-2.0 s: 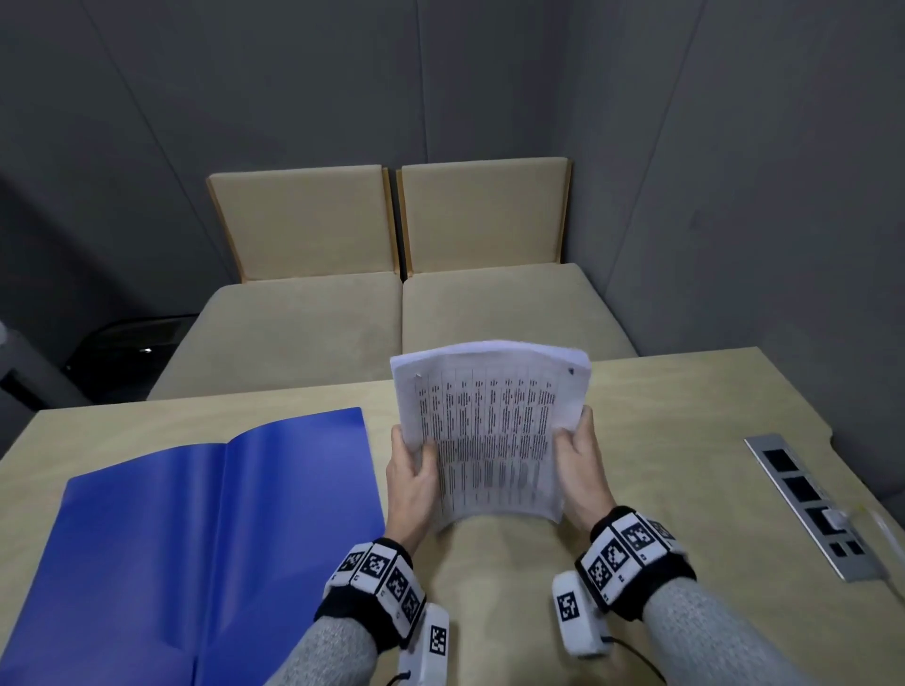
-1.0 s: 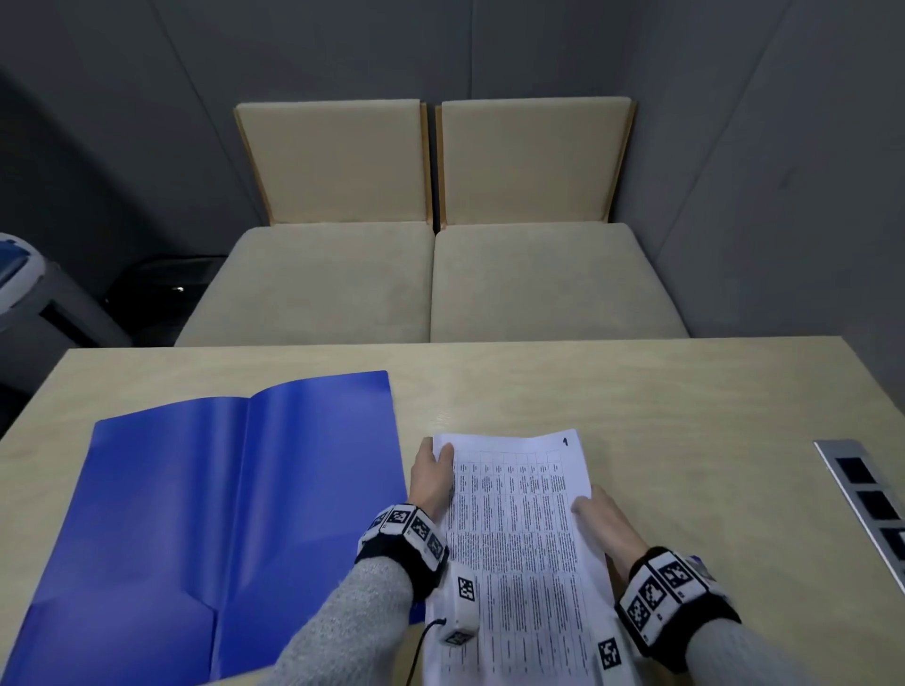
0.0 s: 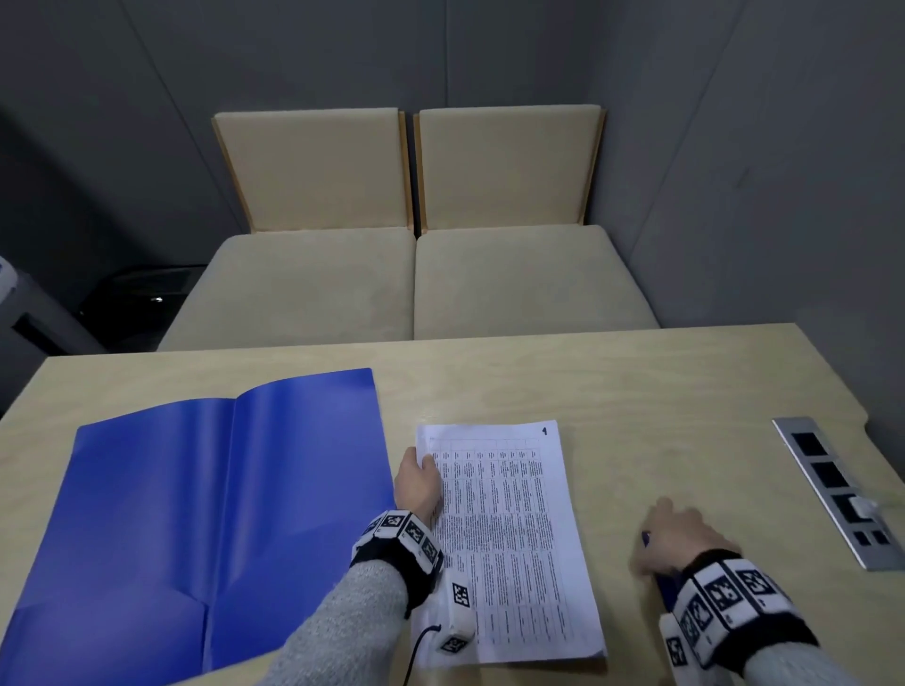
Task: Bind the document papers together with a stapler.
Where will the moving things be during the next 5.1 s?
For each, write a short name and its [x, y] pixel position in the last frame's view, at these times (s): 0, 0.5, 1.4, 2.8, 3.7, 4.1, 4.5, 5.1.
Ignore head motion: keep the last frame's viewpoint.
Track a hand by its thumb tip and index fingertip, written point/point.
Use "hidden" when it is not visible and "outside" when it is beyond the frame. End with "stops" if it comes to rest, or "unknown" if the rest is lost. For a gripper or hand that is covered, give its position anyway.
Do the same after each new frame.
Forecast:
blue stapler: [663, 580] [643, 489] [470, 433] [440, 403] [416, 400] [411, 403] stops
left hand: [426, 458]/[429, 462] [425, 458]/[423, 444] [427, 457]/[428, 444] [421, 429]/[423, 435] [427, 430]/[413, 431] [412, 456]/[411, 453] [412, 453]/[409, 450] [430, 437]/[418, 437]
right hand: [648, 560]/[662, 516] [634, 460]/[636, 470] [444, 454]/[452, 442] [424, 390]/[442, 385] [412, 385]/[427, 395] [407, 385]/[423, 396] [393, 392]/[411, 403] [393, 383]/[409, 398]

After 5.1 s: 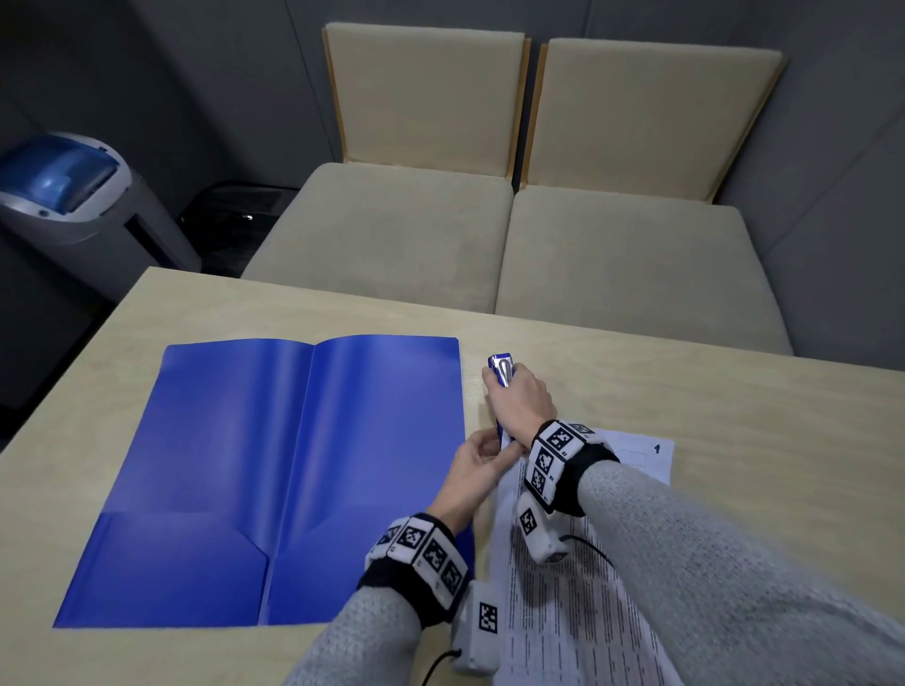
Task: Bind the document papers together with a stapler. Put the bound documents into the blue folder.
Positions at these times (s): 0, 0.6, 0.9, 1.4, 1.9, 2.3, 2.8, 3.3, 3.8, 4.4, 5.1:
stack of printed white papers: [585, 554] [591, 554] [596, 547] [606, 556] [578, 530] [588, 522] [587, 425] [460, 386] [441, 411] [421, 455] [419, 479]
blue stapler: [503, 393] [510, 395] [524, 395] [741, 521] [790, 581] stops
blue pocket folder: [291, 472] [291, 472] [291, 472] [291, 472] [291, 472] [294, 471] [302, 477] [325, 453] [318, 464] [326, 460] [328, 466]
left hand: [525, 441]/[505, 433] [529, 442]/[519, 438] [548, 469]/[509, 428] [537, 435]/[513, 415] [503, 391]/[488, 386] [409, 500]/[388, 468] [376, 550]/[400, 516] [382, 560]/[401, 536] [395, 533]/[403, 531] [405, 514]/[412, 512] [388, 488]/[348, 441]
right hand: [489, 367]/[502, 385] [495, 366]/[507, 385] [518, 350]/[518, 369] [720, 483]/[742, 474] [631, 525]/[625, 491] [637, 561]/[635, 531] [589, 482]/[590, 472] [467, 431]/[478, 427] [467, 458]/[465, 443] [494, 468]/[494, 460] [510, 489]/[526, 468]

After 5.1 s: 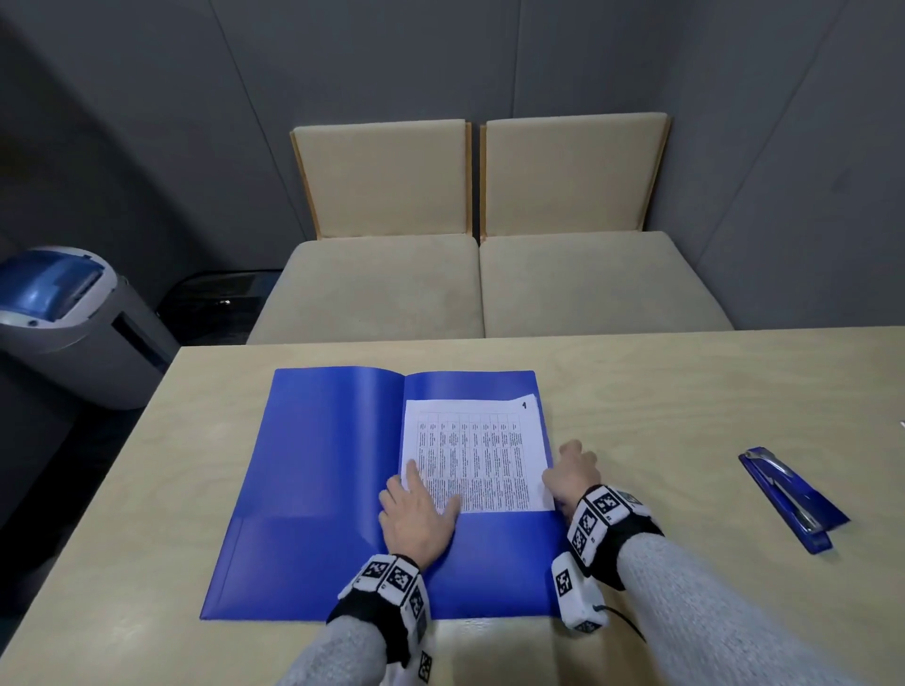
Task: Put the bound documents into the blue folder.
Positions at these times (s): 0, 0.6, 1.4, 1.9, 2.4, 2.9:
blue pocket folder: [397, 484] [404, 498] [401, 491] [400, 491] [408, 496] [490, 475]
left hand: [455, 491]/[409, 460] [428, 508]/[416, 498] [316, 523]/[250, 538] [289, 507]/[230, 542] [282, 413]/[317, 432] [507, 592]/[500, 526]
right hand: [555, 473]/[562, 455] [545, 480]/[545, 448] [516, 499]/[534, 449] [516, 502]/[530, 452] [541, 469]/[550, 465] [595, 479]/[595, 473]

